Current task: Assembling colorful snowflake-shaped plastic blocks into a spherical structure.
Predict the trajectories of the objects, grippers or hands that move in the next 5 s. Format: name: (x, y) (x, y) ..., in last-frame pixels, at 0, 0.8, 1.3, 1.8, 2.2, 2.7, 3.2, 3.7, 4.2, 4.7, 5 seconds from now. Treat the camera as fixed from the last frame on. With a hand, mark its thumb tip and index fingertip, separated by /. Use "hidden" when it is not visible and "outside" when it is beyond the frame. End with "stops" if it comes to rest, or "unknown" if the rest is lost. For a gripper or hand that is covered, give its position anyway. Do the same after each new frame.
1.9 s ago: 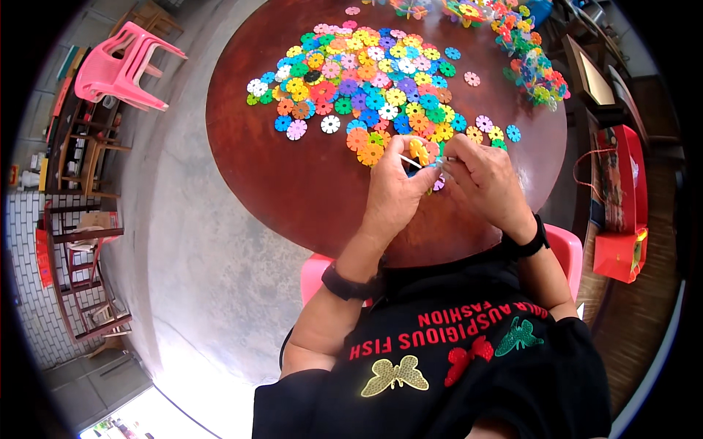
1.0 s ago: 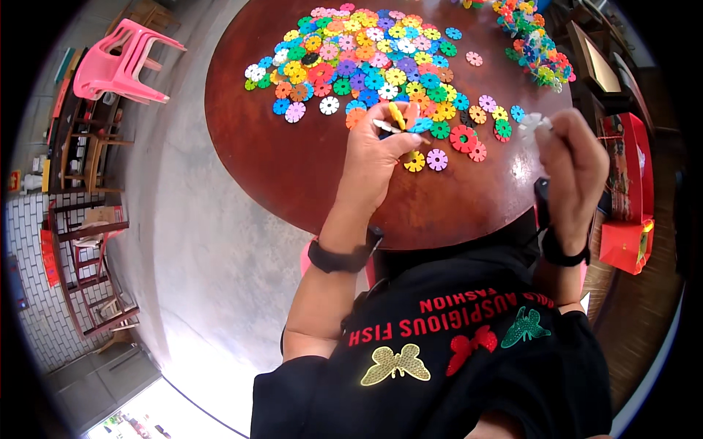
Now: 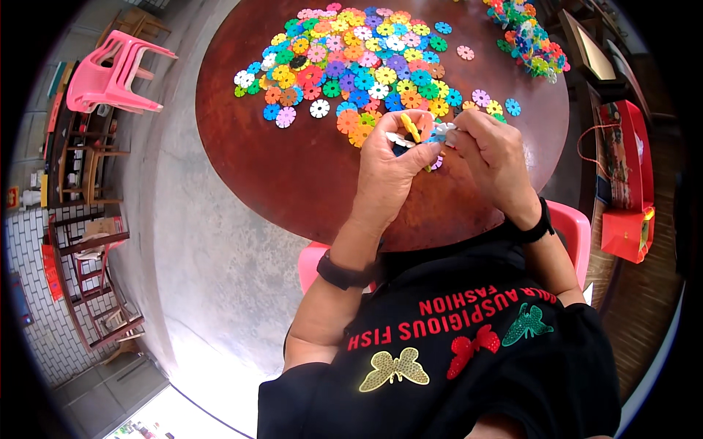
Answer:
multicolored snowflake block assembly: (415, 136) (406, 150) (394, 136) (380, 135) (384, 132) (380, 131) (392, 136) (401, 141) (409, 146) (433, 162) (431, 174)
white snowflake disc: (443, 130) (427, 123) (407, 104) (380, 102) (385, 100) (378, 99) (392, 102) (408, 110) (419, 118) (431, 129) (419, 144)
orange snowflake disc: (470, 106) (470, 106) (470, 106) (470, 106) (470, 106) (470, 106) (441, 114) (435, 126) (436, 133) (447, 137) (443, 149)
left hand: (440, 141)/(427, 114) (396, 113)/(418, 111) (372, 101)/(398, 104) (362, 112)/(376, 102) (363, 105)/(376, 104) (366, 109)/(375, 104) (390, 117)/(388, 100) (411, 128)/(400, 100) (422, 134)/(419, 115) (426, 142)/(428, 115) (441, 157)/(446, 142)
right hand: (454, 132)/(464, 132) (456, 226)/(451, 207) (480, 415)/outside (566, 302)/(563, 290) (530, 104)/(517, 88) (487, 100)/(476, 86) (454, 113)/(467, 106) (453, 122)/(461, 118) (447, 130)/(457, 125) (455, 133)/(465, 126) (477, 133)/(480, 125)

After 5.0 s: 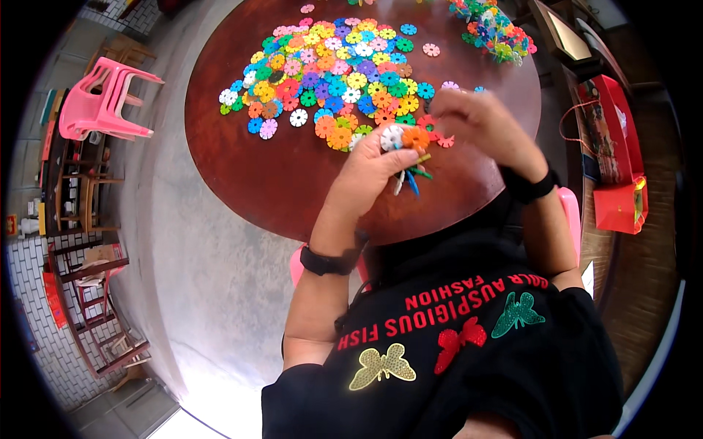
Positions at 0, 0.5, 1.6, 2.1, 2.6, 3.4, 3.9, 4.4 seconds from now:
multicolored snowflake block assembly: (406, 165) (385, 140) (373, 138) (379, 142) (381, 143) (356, 139) (354, 126) (354, 127)
white snowflake disc: (392, 137) (360, 121) (347, 129) (360, 132) (363, 133) (329, 126) (324, 124) (321, 130)
orange snowflake disc: (415, 139) (382, 111) (370, 118) (383, 126) (385, 128) (347, 112) (338, 107) (331, 110)
green snowflake disc: hidden (471, 108) (410, 124) (409, 126) (407, 135) (374, 118) (365, 102) (358, 103)
lilac snowflake disc: (449, 87) (449, 87) (449, 87) (449, 87) (449, 87) (449, 87) (458, 93) (395, 104)
left hand: (414, 147)/(418, 133) (381, 114)/(385, 110) (383, 129)/(366, 106) (397, 141)/(382, 118) (401, 142)/(386, 117) (346, 112)/(350, 104) (334, 111)/(344, 104) (355, 117)/(348, 100)
right hand: (446, 120)/(448, 112) (476, 112)/(476, 101) (420, 116)/(423, 106) (416, 125)/(419, 116) (410, 128)/(410, 117) (450, 83)/(446, 65) (454, 86)/(462, 81) (401, 97)/(406, 93)

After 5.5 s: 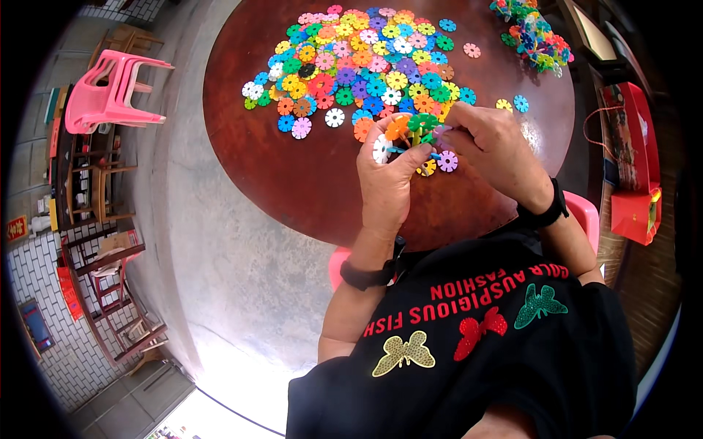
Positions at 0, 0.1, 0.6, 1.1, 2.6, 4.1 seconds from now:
multicolored snowflake block assembly: (404, 144) (405, 142) (406, 138) (439, 167) (397, 142) (399, 138)
white snowflake disc: (381, 149) (382, 148) (385, 146) (425, 191) (389, 170) (391, 166)
green snowflake disc: (423, 125) (420, 124) (418, 125) (424, 145) (370, 130) (370, 126)
lilac snowflake disc: (442, 134) (438, 133) (433, 132) (441, 141) (386, 114) (387, 111)
teal snowflake disc: (467, 97) (467, 97) (467, 97) (467, 97) (467, 97) (483, 94)
left hand: (428, 142)/(412, 115) (426, 140)/(410, 114) (422, 140)/(410, 111) (437, 142)/(446, 132) (389, 124)/(396, 115) (380, 120)/(393, 109)
right hand: (445, 132)/(456, 126) (440, 130)/(451, 124) (433, 131)/(445, 124) (453, 130)/(452, 123) (496, 112)/(492, 103) (482, 93)/(486, 86)

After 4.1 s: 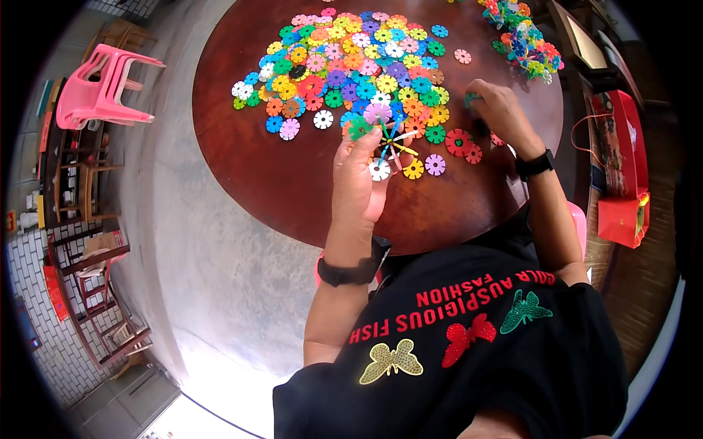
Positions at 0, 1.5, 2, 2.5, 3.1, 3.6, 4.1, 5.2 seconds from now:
multicolored snowflake block assembly: (388, 142) (387, 140) (397, 141) (402, 145) (404, 150) (428, 173) (417, 153) (412, 154)
white snowflake disc: (379, 169) (378, 169) (391, 178) hidden hidden (422, 203) (422, 183) (414, 187)
orange snowflake disc: hidden (366, 154) (370, 150) (376, 153) (379, 153) (405, 189) (401, 176) (399, 180)
green snowflake disc: (359, 128) (352, 125) (376, 133) (384, 139) (387, 142) (406, 171) (389, 155) (380, 150)
lilac snowflake disc: (377, 114) (373, 112) (400, 124) (406, 129) (407, 134) (419, 143) (395, 131) (389, 135)
yellow snowflake disc: (440, 113) (445, 115) (428, 128) (427, 131) (424, 124) (434, 131) (418, 123) (412, 126)
light blue snowflake disc: (510, 109) (510, 109) (510, 109) (510, 109) (510, 109) (510, 109) (509, 107) (441, 138)
teal snowflake disc: (472, 100) hidden hidden (491, 104) stops
left hand: (369, 123)/(382, 113) (360, 115)/(379, 110) (410, 141)/(398, 117) (417, 146)/(404, 121) (416, 151)/(410, 127) (411, 133)/(432, 133) (370, 115)/(409, 112) (420, 145)/(417, 123)
right hand: (471, 98)/(475, 92) (447, 115)/(454, 104) (437, 123)/(442, 116) (433, 134)/(440, 127) (425, 142)/(437, 134) (443, 137)/(448, 132) (510, 106)/(503, 91) (451, 135)/(452, 124)

